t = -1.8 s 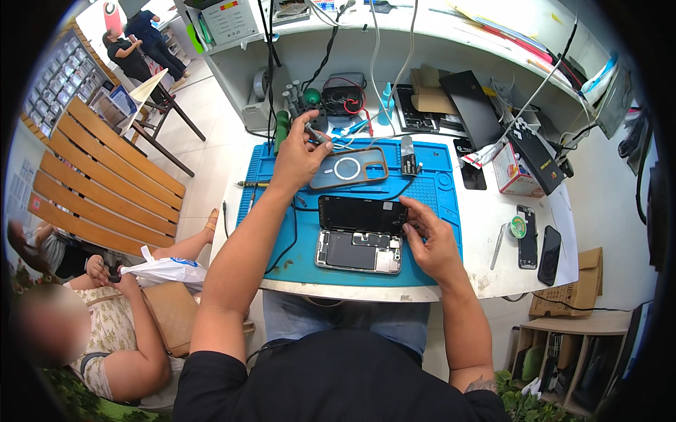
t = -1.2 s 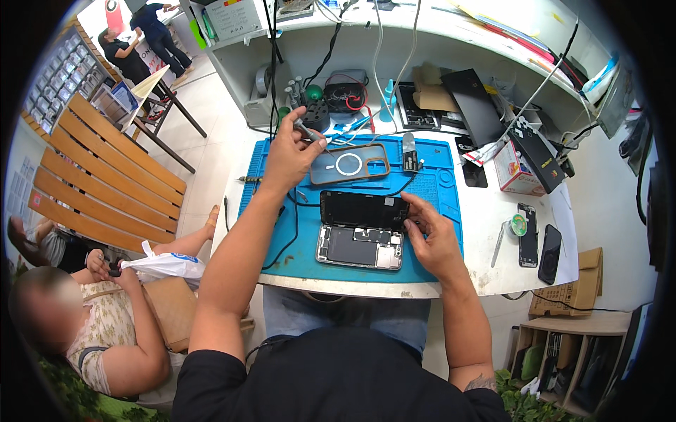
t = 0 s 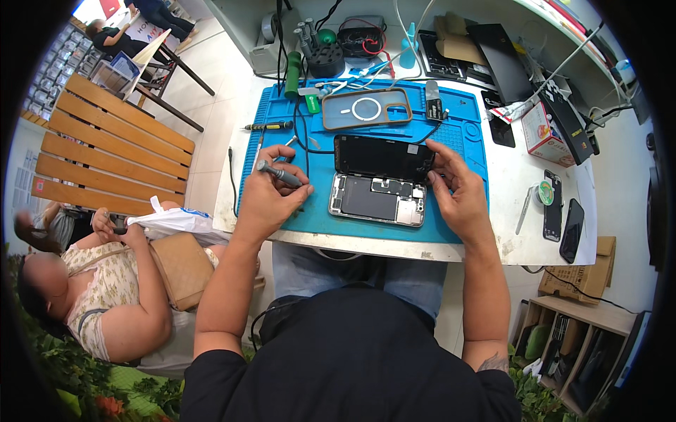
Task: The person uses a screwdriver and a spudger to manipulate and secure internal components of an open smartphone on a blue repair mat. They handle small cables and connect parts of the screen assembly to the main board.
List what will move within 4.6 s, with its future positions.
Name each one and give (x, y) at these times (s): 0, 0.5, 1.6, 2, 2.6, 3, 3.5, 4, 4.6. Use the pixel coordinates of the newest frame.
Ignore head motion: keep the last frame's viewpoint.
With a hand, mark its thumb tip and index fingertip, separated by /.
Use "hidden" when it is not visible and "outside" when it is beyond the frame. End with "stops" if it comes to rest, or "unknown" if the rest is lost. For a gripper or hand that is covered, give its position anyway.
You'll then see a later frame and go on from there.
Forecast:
gray precision screwdriver: (281, 174) (282, 171) (291, 177) (291, 176) (291, 176) (298, 166) (357, 160) (362, 160) (377, 171)
left hand: (309, 187)/(291, 156) (304, 183)/(264, 134) (313, 186)/(276, 143) (313, 186)/(277, 143) (313, 187)/(278, 143) (317, 175)/(281, 125) (370, 176)/(352, 120) (377, 175)/(366, 123) (386, 184)/(394, 140)

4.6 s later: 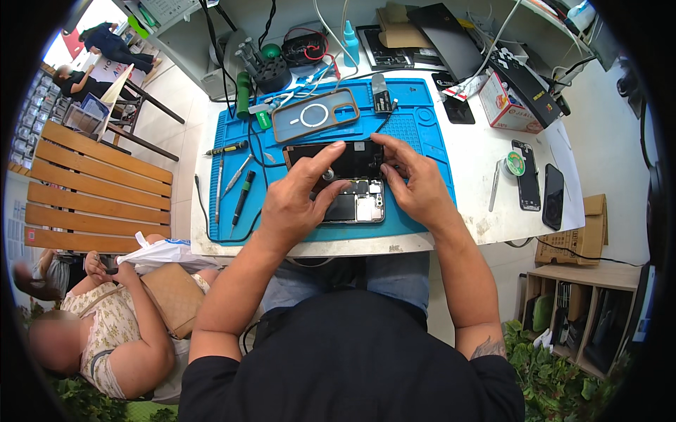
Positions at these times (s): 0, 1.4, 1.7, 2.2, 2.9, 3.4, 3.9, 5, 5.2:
gray precision screwdriver: (328, 175) (330, 174) (325, 172) (242, 146) (246, 138) (267, 164) (305, 169) (315, 171) (315, 170)
left hand: (341, 186)/(338, 142) (334, 186)/(339, 153) (330, 184)/(319, 139) (250, 146)/(220, 120) (262, 140)/(237, 116) (283, 170)/(250, 135) (323, 176)/(298, 151) (328, 182)/(311, 148) (329, 182)/(311, 147)

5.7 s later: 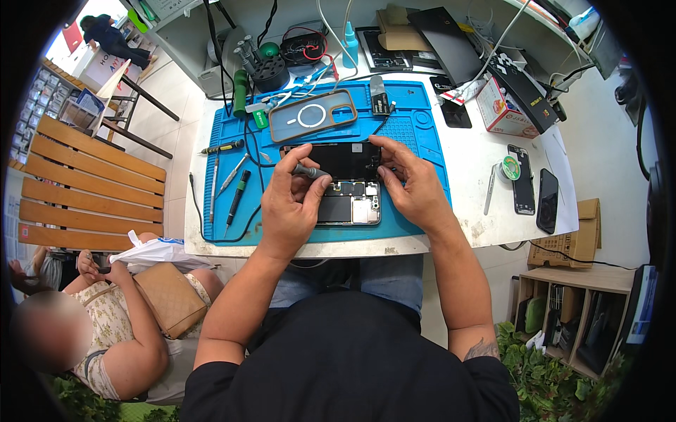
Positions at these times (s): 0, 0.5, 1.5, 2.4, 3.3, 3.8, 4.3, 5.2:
gray precision screwdriver: (311, 172) (326, 172) (335, 165) (333, 163) (334, 165) (299, 149) (326, 209) (283, 221)
black smartphone screen assembly: (333, 161) (340, 161) (346, 161) hidden hidden (336, 161) (331, 163) (339, 167)
left hand: (325, 184)/(307, 147) (338, 180)/(337, 145) (334, 174)/(347, 137) (335, 176)/(345, 142) (334, 174)/(346, 140) (299, 162)/(311, 118) (336, 216)/(340, 187) (293, 225)/(295, 205)

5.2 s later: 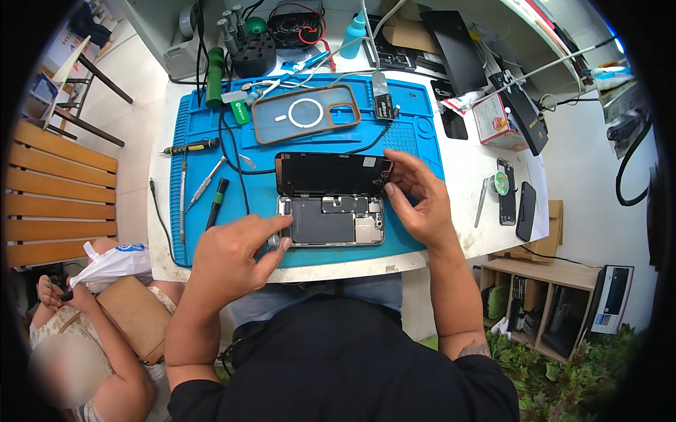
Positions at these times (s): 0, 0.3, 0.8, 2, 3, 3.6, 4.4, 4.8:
gray precision screwdriver: (274, 242) (288, 245) (329, 239) (331, 236) (278, 178) (320, 179) (337, 181) (334, 182)
left hand: (285, 245)/(287, 223) (300, 252)/(305, 220) (339, 247)/(340, 204) (340, 242)/(335, 205) (298, 172)/(305, 172) (327, 187)/(323, 142) (339, 191)/(359, 151) (339, 195)/(340, 137)
right hand: (387, 188)/(385, 152) (392, 189)/(389, 154) (386, 191)/(381, 158) (384, 188)/(378, 155) (356, 201)/(377, 155) (354, 201)/(377, 154) (354, 201)/(379, 154) (376, 196)/(378, 154)

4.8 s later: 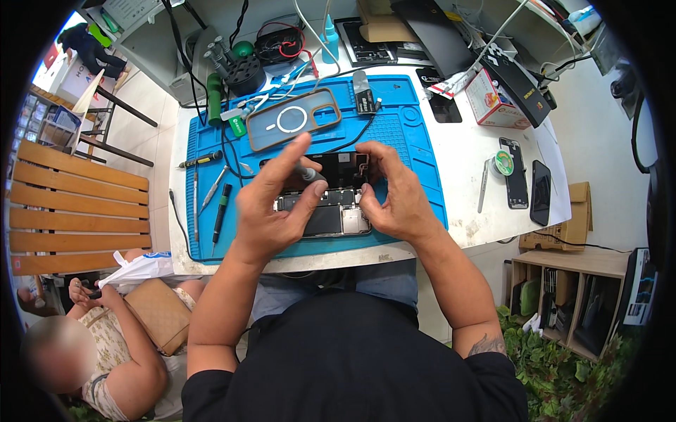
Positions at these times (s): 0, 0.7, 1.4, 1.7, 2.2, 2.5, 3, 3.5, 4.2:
gray precision screwdriver: (311, 175) (250, 89) (244, 94) (214, 172) (226, 211) (219, 210) (217, 214) (223, 214) (226, 219)
black smartphone screen assembly: (330, 170) (316, 176) (317, 176) (316, 174) (316, 173) (319, 172) stops
left hand: (320, 188)/(306, 135) (262, 93)/(241, 64) (257, 102)/(232, 73) (231, 178)/(221, 157) (251, 222)/(231, 204) (248, 217)/(226, 202) (236, 218)/(195, 184) (241, 217)/(204, 185) (245, 219)/(210, 191)
right hand: (366, 189)/(361, 148) (373, 173)/(364, 157) (374, 176)/(363, 158) (376, 172)/(364, 153) (375, 169)/(363, 150) (376, 167)/(365, 150) stops

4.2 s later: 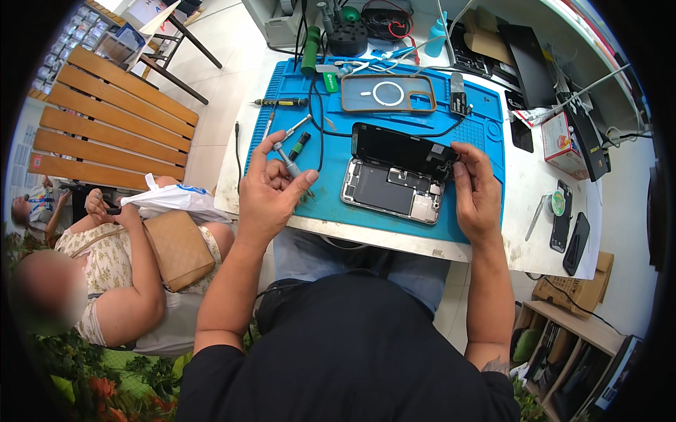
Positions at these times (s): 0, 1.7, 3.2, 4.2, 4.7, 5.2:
gray precision screwdriver: (292, 168) (305, 170) (303, 175) (285, 166) (293, 147) (291, 158)
left hand: (313, 173)/(283, 135) (326, 177)/(299, 137) (316, 187)/(297, 140) (307, 179)/(288, 153) (321, 162)/(297, 135) (311, 167)/(277, 120)

